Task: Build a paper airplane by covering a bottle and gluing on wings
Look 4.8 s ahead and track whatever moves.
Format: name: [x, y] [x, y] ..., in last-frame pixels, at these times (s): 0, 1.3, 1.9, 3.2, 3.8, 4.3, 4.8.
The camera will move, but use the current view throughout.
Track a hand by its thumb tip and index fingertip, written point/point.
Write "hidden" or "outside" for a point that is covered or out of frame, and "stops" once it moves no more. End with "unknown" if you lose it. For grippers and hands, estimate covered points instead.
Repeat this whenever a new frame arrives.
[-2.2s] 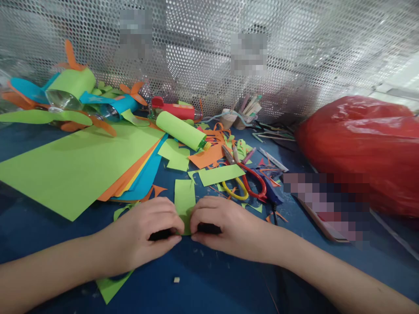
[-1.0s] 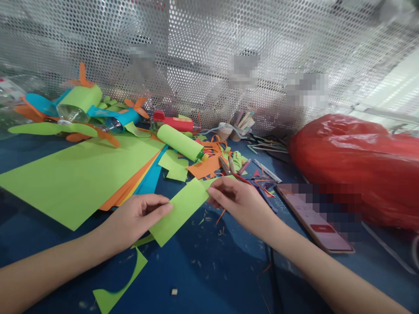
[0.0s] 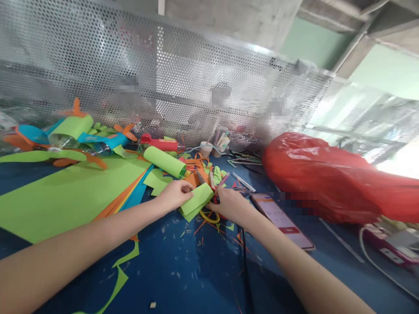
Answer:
light green paper strip: [197, 200] [192, 195] [185, 196] [163, 156] [171, 167] stops
red and yellow scissors: [211, 203] [211, 205] [211, 205] hidden [191, 204] [192, 202] [191, 200]
left hand: [198, 192]/[197, 186] [184, 205]/[185, 206] [173, 201]/[176, 196] [153, 165]/[155, 161] [161, 173]/[164, 170] stops
right hand: [208, 204]/[215, 196] [202, 182]/[205, 186] [195, 189]/[202, 192] unknown

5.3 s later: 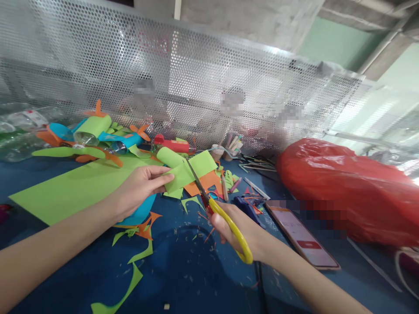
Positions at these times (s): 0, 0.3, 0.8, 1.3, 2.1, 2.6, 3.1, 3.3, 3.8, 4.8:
light green paper strip: [185, 173] [184, 173] [178, 178] [180, 210] [189, 228] [189, 228] [189, 229] [189, 229] [190, 228] [180, 228]
red and yellow scissors: [212, 205] [212, 205] [209, 206] [229, 192] [226, 197] stops
small green paper offcut: hidden hidden [199, 167] [184, 183] [184, 183] [182, 184] [185, 186] [186, 187] [205, 157] [212, 172]
left hand: [177, 177]/[178, 170] [176, 177]/[178, 170] [177, 178]/[180, 176] [179, 204]/[182, 202] [188, 222]/[191, 215] [190, 222]/[192, 215] [189, 224]/[192, 216] [189, 225]/[193, 217] [189, 223]/[188, 218] [172, 205]/[182, 196]
right hand: [209, 214]/[216, 227] [209, 216]/[214, 227] [201, 213]/[218, 226] [226, 192]/[233, 202] [202, 189]/[201, 182] [186, 192]/[185, 181] unknown

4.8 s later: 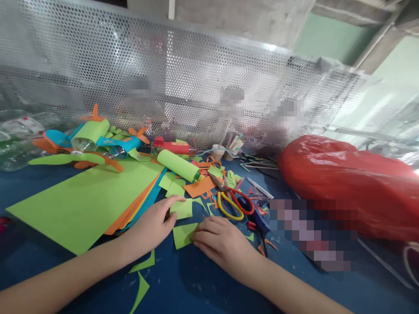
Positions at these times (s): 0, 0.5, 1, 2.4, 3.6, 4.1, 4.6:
light green paper strip: [185, 235] [178, 266] [182, 260] [182, 256] stops
light green paper strip: [182, 208] [184, 217] stops
left hand: [176, 211]/[185, 200] [182, 220]/[188, 219] [172, 268]/[182, 268] [165, 263]/[187, 284] [178, 263]/[177, 278] [174, 264]/[178, 276] [176, 259]/[179, 273]
right hand: [195, 243]/[190, 243] [190, 276]/[188, 271] [188, 274]/[190, 270] [189, 271]/[187, 269] [190, 261]/[191, 265] [189, 269]/[189, 265] [191, 266]/[190, 263]

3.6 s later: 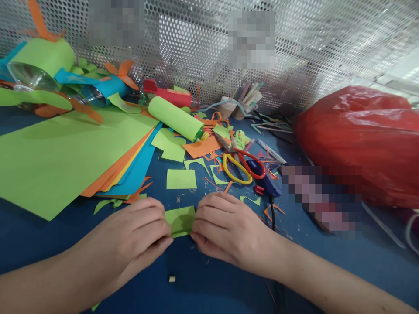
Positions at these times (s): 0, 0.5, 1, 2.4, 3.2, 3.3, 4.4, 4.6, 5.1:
left hand: [175, 232]/[174, 244] [171, 233]/[175, 242] [173, 229]/[177, 239] [166, 226]/[167, 238] [164, 224]/[162, 237] [165, 223]/[167, 230] [171, 228]/[170, 244] [170, 226]/[179, 238] [165, 226]/[176, 239]
right hand: [191, 229]/[192, 231] [189, 237]/[189, 231] [191, 234]/[191, 228] [190, 229]/[187, 234] [193, 227]/[189, 231] [194, 228]/[189, 231] [189, 229]/[187, 233] [188, 230]/[191, 231] [188, 237]/[195, 229]

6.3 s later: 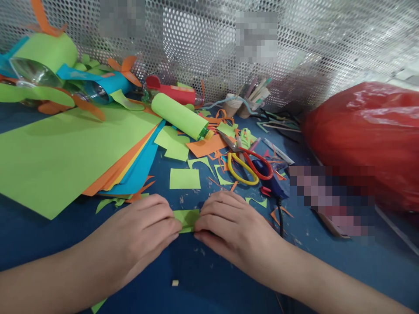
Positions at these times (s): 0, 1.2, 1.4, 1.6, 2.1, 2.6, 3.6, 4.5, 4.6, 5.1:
left hand: [177, 228]/[186, 237] [177, 228]/[187, 235] [177, 232]/[186, 239] [176, 229]/[185, 237] [183, 223]/[186, 235] [183, 223]/[186, 238] [179, 227]/[187, 233] [176, 223]/[185, 235] [174, 221]/[184, 233] [174, 218]/[184, 227]
right hand: [196, 231]/[194, 233] [194, 228]/[195, 234] [196, 235]/[193, 237] [197, 235]/[195, 239] [195, 228]/[196, 232] [192, 236]/[191, 235] [192, 230]/[193, 232] [195, 225]/[194, 229] [195, 227]/[194, 229] [196, 223]/[194, 228]

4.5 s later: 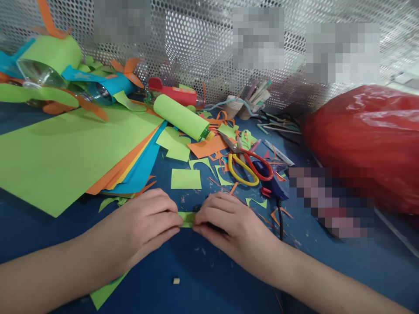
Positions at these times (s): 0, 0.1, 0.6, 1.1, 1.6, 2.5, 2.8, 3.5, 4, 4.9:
light green paper strip: [187, 219] [187, 219] [189, 217] [188, 218] [189, 219] [185, 222] [186, 223] [189, 212] [207, 192] [199, 194]
left hand: [178, 222]/[186, 234] [176, 220]/[185, 232] [176, 217]/[185, 226] [177, 220]/[184, 227] [177, 216]/[184, 222] [177, 217]/[176, 220] [176, 216]/[175, 222] [185, 211]/[188, 219] [214, 188]/[210, 193] [210, 190]/[203, 196]
right hand: [196, 225]/[195, 229] [196, 226]/[195, 228] [197, 222]/[195, 228] [198, 219]/[199, 223] [197, 218]/[192, 212] [201, 217]/[199, 226] [196, 220]/[196, 221] [207, 214]/[200, 220] [216, 196]/[219, 200] [208, 204]/[211, 209]

